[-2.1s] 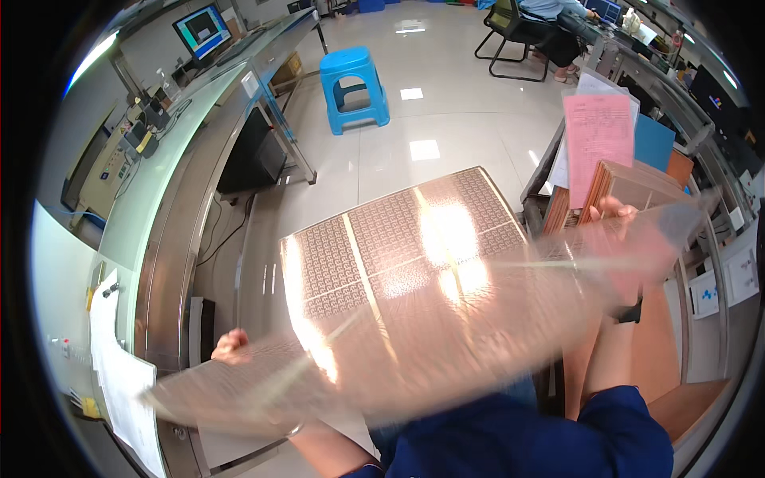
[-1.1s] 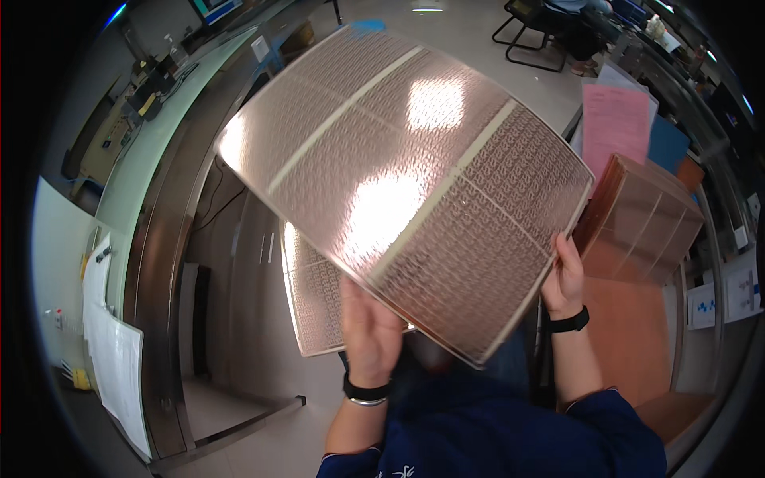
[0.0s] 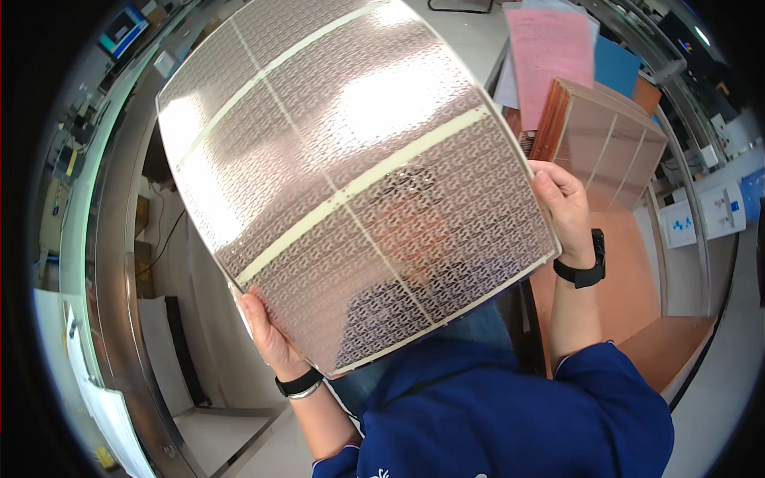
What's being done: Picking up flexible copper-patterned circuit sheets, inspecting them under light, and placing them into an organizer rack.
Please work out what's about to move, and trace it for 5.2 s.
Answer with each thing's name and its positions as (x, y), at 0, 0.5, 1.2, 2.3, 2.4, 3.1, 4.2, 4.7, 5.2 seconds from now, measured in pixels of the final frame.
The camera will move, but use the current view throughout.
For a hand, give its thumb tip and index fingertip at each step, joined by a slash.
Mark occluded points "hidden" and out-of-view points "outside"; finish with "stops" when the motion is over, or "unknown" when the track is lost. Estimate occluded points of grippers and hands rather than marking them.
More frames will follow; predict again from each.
copper-patterned circuit sheet: (317, 155) (335, 151) (346, 81) (374, 173) (376, 175) (389, 190) (435, 152) (390, 222) (407, 279)
left hand: (243, 299)/(253, 275) (256, 305)/(257, 276) (276, 302)/(278, 279) (217, 334)/(216, 323) (215, 333)/(215, 322) (202, 337)/(201, 325) (185, 345)/(182, 332) (208, 329)/(211, 321) (191, 344)/(183, 332)
right hand: (540, 174)/(519, 166) (545, 160)/(513, 155) (495, 186)/(473, 156) (568, 169)/(545, 156) (571, 173)/(545, 164) (577, 170)/(564, 150) (599, 174)/(591, 160) (576, 192)/(566, 177) (591, 158)/(582, 142)

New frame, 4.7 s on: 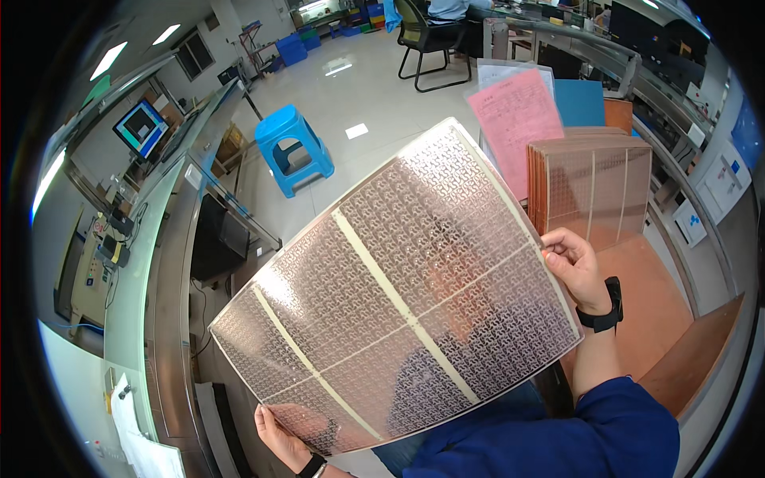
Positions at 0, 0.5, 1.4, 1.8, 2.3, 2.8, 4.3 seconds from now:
copper-patterned circuit sheet: (388, 323) (379, 361) (392, 335) (355, 312) (526, 201) (645, 266) (579, 207)
copper-patterned circuit sheet: (303, 400) (303, 400) (303, 400) (303, 400) (303, 400) (303, 400) (344, 326)
left hand: (263, 408)/(265, 402) (248, 418)/(241, 408) (291, 396)/(294, 377) (298, 374)/(302, 364) (353, 369)/(355, 341) (321, 358)/(326, 340) (280, 397)/(279, 390)
right hand: (548, 257)/(539, 246) (563, 216)/(554, 205) (558, 216)/(535, 206) (565, 237)/(539, 225) (638, 236)/(633, 216) (702, 264)/(697, 261) (488, 260)/(491, 241)

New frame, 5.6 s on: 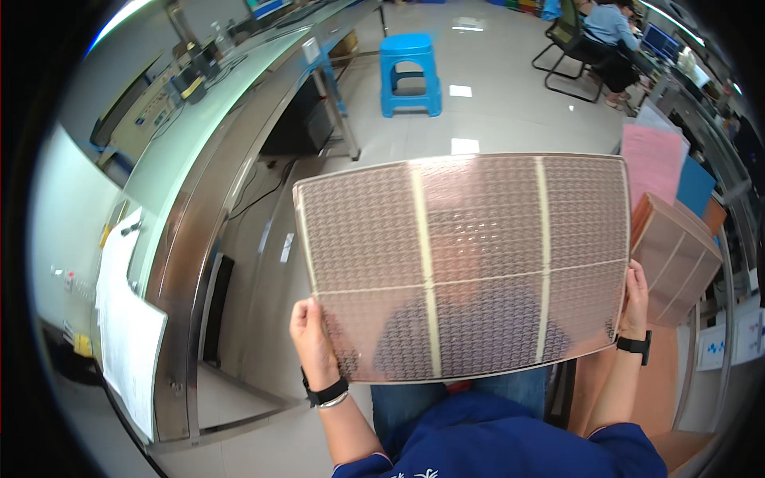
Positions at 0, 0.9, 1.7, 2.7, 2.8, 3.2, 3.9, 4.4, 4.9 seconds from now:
copper-patterned circuit sheet: (478, 277) (512, 259) (460, 282) (462, 245) (461, 243) (464, 245) (523, 213) (533, 215) (539, 223)
left hand: (313, 301)/(319, 308) (271, 315)/(279, 312) (309, 297)/(328, 273) (354, 292)/(352, 268) (348, 293)/(348, 267) (338, 297)/(343, 272) (339, 309)/(365, 282) (377, 302)/(367, 277) (330, 306)/(328, 293)
right hand: (630, 270)/(624, 262) (646, 271)/(645, 261) (609, 271)/(597, 276) (631, 284)/(612, 301) (629, 287)/(598, 277) (632, 296)/(593, 293) (613, 267)/(603, 238) (636, 274)/(635, 250) (637, 310)/(638, 273)

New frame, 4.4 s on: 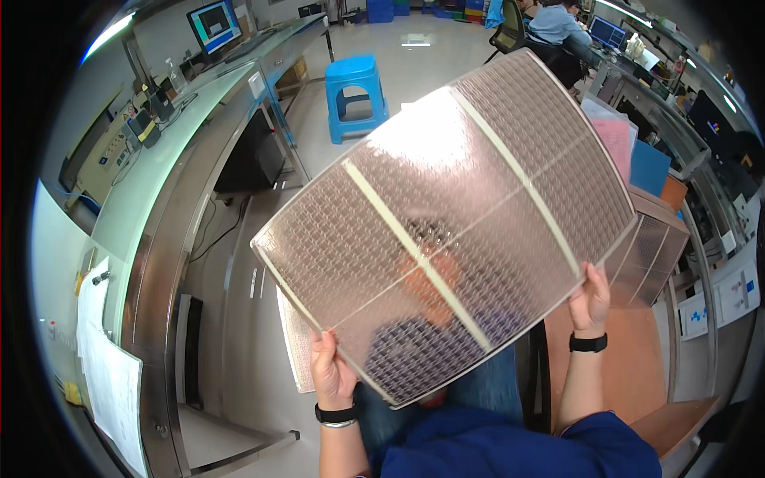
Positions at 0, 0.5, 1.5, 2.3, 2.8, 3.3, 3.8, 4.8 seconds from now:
copper-patterned circuit sheet: (460, 233) (479, 237) (739, 231) (643, 311) (639, 251) stops
copper-patterned circuit sheet: (294, 341) (294, 341) (294, 341) (294, 341) (294, 341) (294, 341) (395, 286) (414, 287)
left hand: (328, 333)/(317, 310) (289, 340)/(286, 328) (370, 338)/(370, 306) (340, 325)/(336, 302) (330, 326)/(327, 304) (284, 333)/(283, 318) (287, 341)/(283, 336) (261, 345)/(271, 334)
right hand: (590, 270)/(586, 246) (595, 305)/(592, 268) (637, 304)/(645, 278) (676, 329)/(668, 324) (553, 285)/(584, 274) (569, 283)/(589, 269) (520, 268)/(524, 247) (579, 255)/(565, 247)

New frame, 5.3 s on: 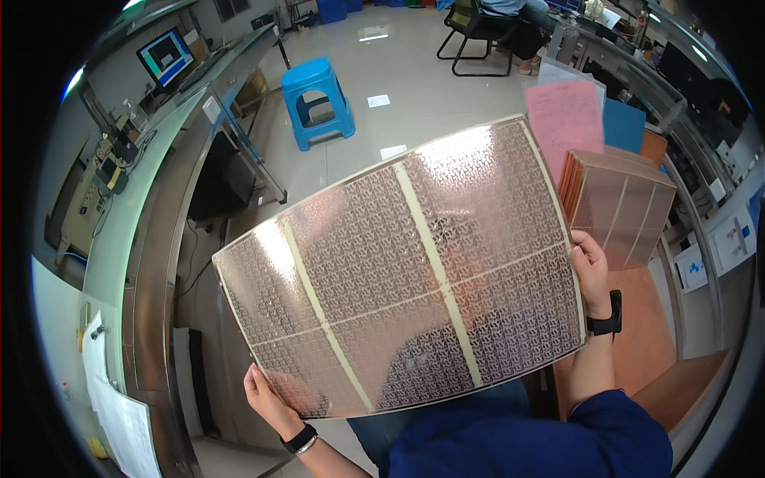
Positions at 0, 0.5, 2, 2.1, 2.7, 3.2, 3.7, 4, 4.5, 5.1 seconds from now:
copper-patterned circuit sheet: (400, 299) (394, 274) (362, 264) (363, 267) (359, 288) (417, 271) (407, 225) (398, 255) (386, 267) (401, 298)
left hand: (253, 371)/(257, 364) (232, 382)/(229, 372) (302, 351)/(308, 334) (298, 352)/(303, 336) (280, 363)/(290, 351) (286, 357)/(308, 329) (320, 359)/(322, 347) (281, 369)/(279, 363) (259, 379)/(261, 371) (252, 381)/(256, 375)
right hand: (573, 247)/(561, 236) (598, 231)/(596, 213) (557, 242)/(532, 239) (556, 251)/(529, 247) (559, 268)/(525, 269) (523, 231)/(501, 214) (527, 257)/(508, 243) (602, 224)/(589, 205) (594, 233)/(581, 206) (579, 237)/(570, 226)

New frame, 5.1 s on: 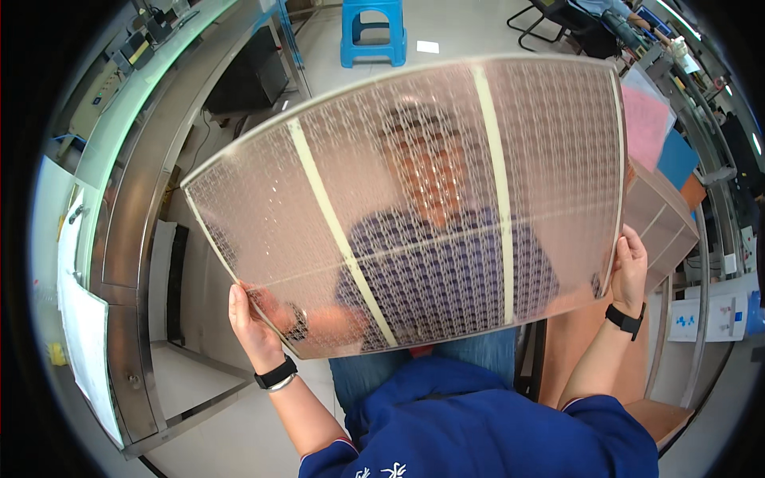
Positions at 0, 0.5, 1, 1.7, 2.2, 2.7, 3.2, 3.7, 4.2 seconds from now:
copper-patterned circuit sheet: (430, 233) (450, 234) (443, 235) (449, 241) (458, 215) (478, 250) (486, 243) (483, 249) (507, 253)
left hand: (236, 290)/(242, 284) (239, 289)/(248, 290) (243, 289)/(250, 286) (241, 288)/(244, 277) (206, 292)/(204, 276) (263, 268)/(261, 243) (289, 269)/(294, 246) (325, 273)/(324, 248) (336, 275)/(330, 251)
right hand: (621, 236)/(615, 222) (618, 259)/(607, 242) (621, 259)/(605, 240) (610, 232)/(587, 219) (624, 237)/(619, 218) (627, 225)/(617, 205) (624, 257)/(610, 233) (602, 278)/(584, 256) (615, 276)/(595, 250)

